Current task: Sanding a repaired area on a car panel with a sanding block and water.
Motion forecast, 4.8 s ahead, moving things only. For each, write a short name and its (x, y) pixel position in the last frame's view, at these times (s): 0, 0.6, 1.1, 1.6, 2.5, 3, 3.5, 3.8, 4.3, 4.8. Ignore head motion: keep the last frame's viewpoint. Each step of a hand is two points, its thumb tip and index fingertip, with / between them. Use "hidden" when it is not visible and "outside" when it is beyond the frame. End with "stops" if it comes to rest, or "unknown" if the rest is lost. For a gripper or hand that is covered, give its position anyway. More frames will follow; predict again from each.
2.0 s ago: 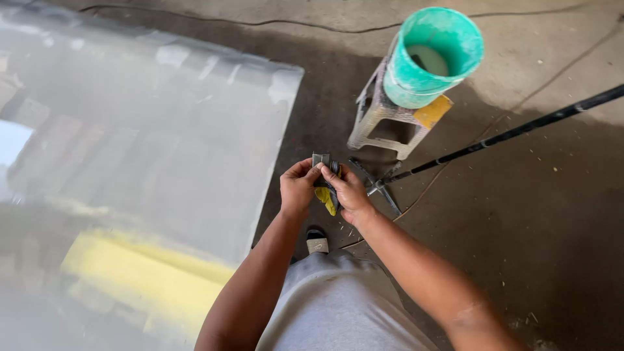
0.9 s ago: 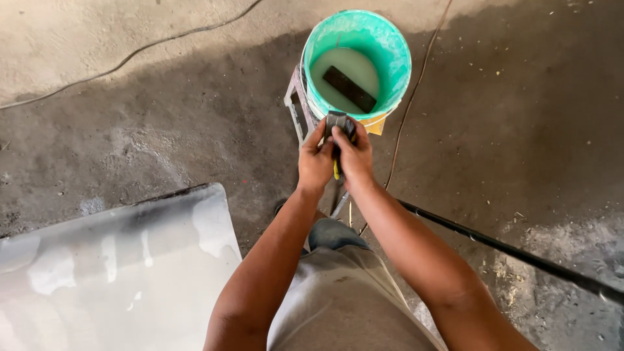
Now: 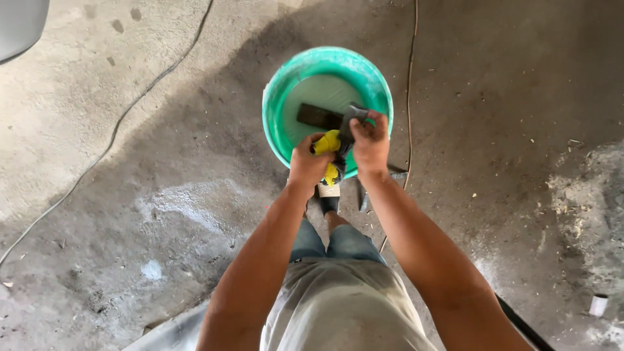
small dark sanding block: (352, 123) (366, 115) (372, 126) (355, 107) (374, 121) (343, 113) (324, 75) (295, 88) (169, 277) outside
yellow and gray cloth: (330, 151) (352, 104) (359, 107) (357, 128) (369, 104) (358, 108) (348, 71) (310, 82) (170, 267) outside
left hand: (333, 156)/(327, 138) (352, 114)/(347, 93) (350, 116)/(350, 111) (358, 106)/(361, 110) (373, 110)/(377, 108) (339, 97)/(346, 97) (342, 62)/(315, 73) (301, 80)/(283, 79) (162, 275)/(162, 275) outside
right hand: (353, 123)/(362, 115) (366, 118)/(367, 107) (378, 121)/(381, 116) (362, 117)/(370, 106) (373, 97)/(365, 94) (368, 81)/(359, 93) (356, 58)/(343, 57) (317, 63)/(307, 64) (158, 266)/(148, 259) outside

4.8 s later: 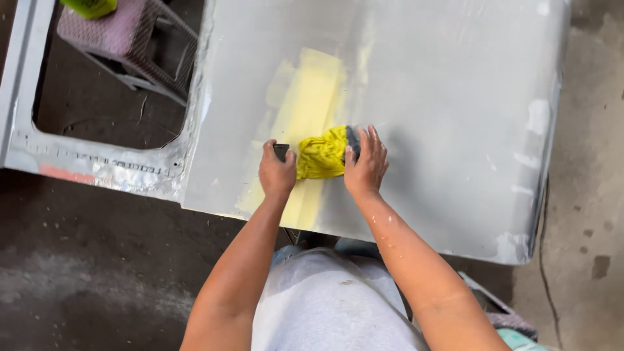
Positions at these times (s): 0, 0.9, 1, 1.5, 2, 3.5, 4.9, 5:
small dark sanding block: (281, 153) (246, 157) (239, 159) (243, 155) (260, 175) (304, 200) (306, 179) (304, 187)
yellow and gray cloth: (326, 153) (291, 95) (274, 159) (304, 80) (340, 167) (344, 156) (360, 159) (361, 159)
left hand: (290, 150)/(272, 143) (257, 159)/(245, 151) (247, 160)/(236, 153) (246, 169)/(244, 152) (267, 205)/(263, 177) (312, 234)/(306, 203) (321, 211)/(309, 182) (315, 218)/(307, 191)
right hand: (344, 150)/(356, 131) (288, 132)/(284, 107) (279, 193)/(273, 169) (290, 104)/(292, 79) (330, 191)/(331, 169) (332, 176)/(332, 156) (340, 176)/(340, 158) (341, 176)/(340, 158)

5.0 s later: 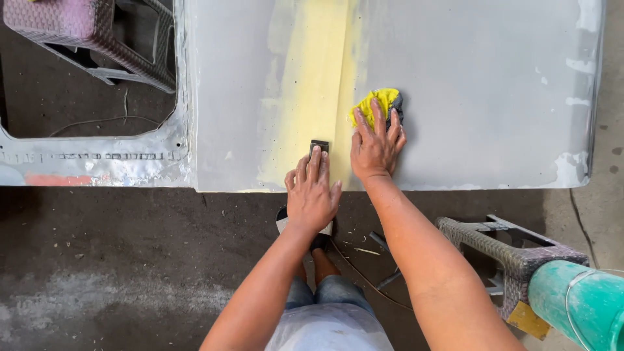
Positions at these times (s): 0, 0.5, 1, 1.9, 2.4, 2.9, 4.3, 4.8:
small dark sanding block: (319, 150) (321, 152) (314, 177) (320, 171) (323, 178) (315, 177) (309, 150) (317, 156)
yellow and gray cloth: (378, 108) (379, 109) (377, 107) (377, 108) (377, 107) (376, 107) (349, 113) (365, 110)
left hand: (337, 184)/(323, 154) (334, 196)/(323, 160) (336, 222)/(318, 185) (339, 212)/(324, 174) (341, 216)/(327, 179) (334, 216)/(320, 179) (329, 197)/(312, 157) (335, 201)/(320, 162)
right hand: (358, 132)/(354, 112) (358, 133)/(355, 112) (358, 132)/(354, 112) (358, 133)/(355, 112) (358, 133)/(355, 112) (356, 134)/(353, 113) (342, 135)/(347, 106) (355, 130)/(365, 105)

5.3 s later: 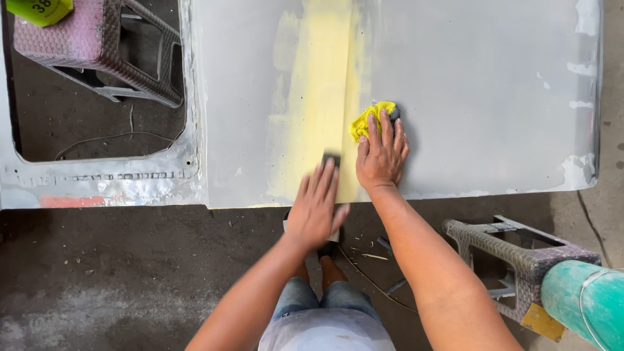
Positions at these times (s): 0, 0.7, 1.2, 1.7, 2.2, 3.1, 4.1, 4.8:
small dark sanding block: (331, 162) (302, 165) (296, 169) (296, 178) (290, 188) (285, 135) (286, 112) (288, 159)
left hand: (348, 208)/(334, 171) (325, 206)/(305, 170) (317, 209)/(297, 174) (317, 222)/(298, 184) (307, 231)/(294, 190) (309, 175)/(288, 137) (315, 158)/(292, 122) (313, 207)/(289, 168)

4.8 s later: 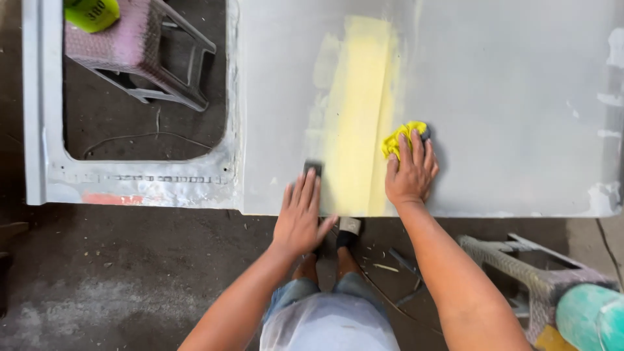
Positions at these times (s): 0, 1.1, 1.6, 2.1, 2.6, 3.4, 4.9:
small dark sanding block: (313, 171) (303, 197) (310, 169) (319, 155) (324, 132) (315, 199) (264, 168)
yellow and gray cloth: (406, 138) (400, 142) (401, 142) (401, 143) (402, 142) (401, 142) (310, 106)
left hand: (335, 219)/(313, 179) (331, 233)/(306, 195) (336, 217)/(312, 178) (345, 199)/(321, 163) (352, 173)/(326, 139) (339, 245)/(317, 206) (294, 199)/(268, 174)
right hand: (391, 159)/(399, 138) (389, 161)/(397, 139) (390, 160)/(398, 139) (389, 161)/(398, 138) (388, 161)/(398, 139) (388, 161)/(396, 139) (308, 134)/(307, 111)

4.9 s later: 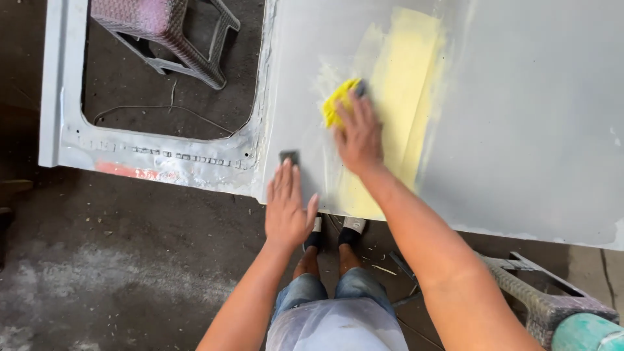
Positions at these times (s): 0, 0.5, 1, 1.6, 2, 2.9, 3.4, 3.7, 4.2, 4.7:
small dark sanding block: (289, 160) (281, 172) (303, 167) (360, 191) (357, 194) (298, 184) (289, 182) (355, 186) (338, 190) (348, 183)
yellow and gray cloth: (343, 101) (343, 95) (403, 151) (421, 145) stops
left hand: (316, 195)/(292, 166) (306, 209)/(285, 179) (331, 207)/(307, 173) (370, 244)/(357, 199) (363, 248)/(357, 203) (306, 231)/(301, 189) (309, 228)/(297, 187) (358, 237)/(354, 192) (349, 244)/(336, 200) (364, 241)/(347, 193)
right hand: (337, 130)/(339, 106) (334, 119)/(339, 90) (396, 173)/(401, 150) (407, 164)/(419, 142) stops

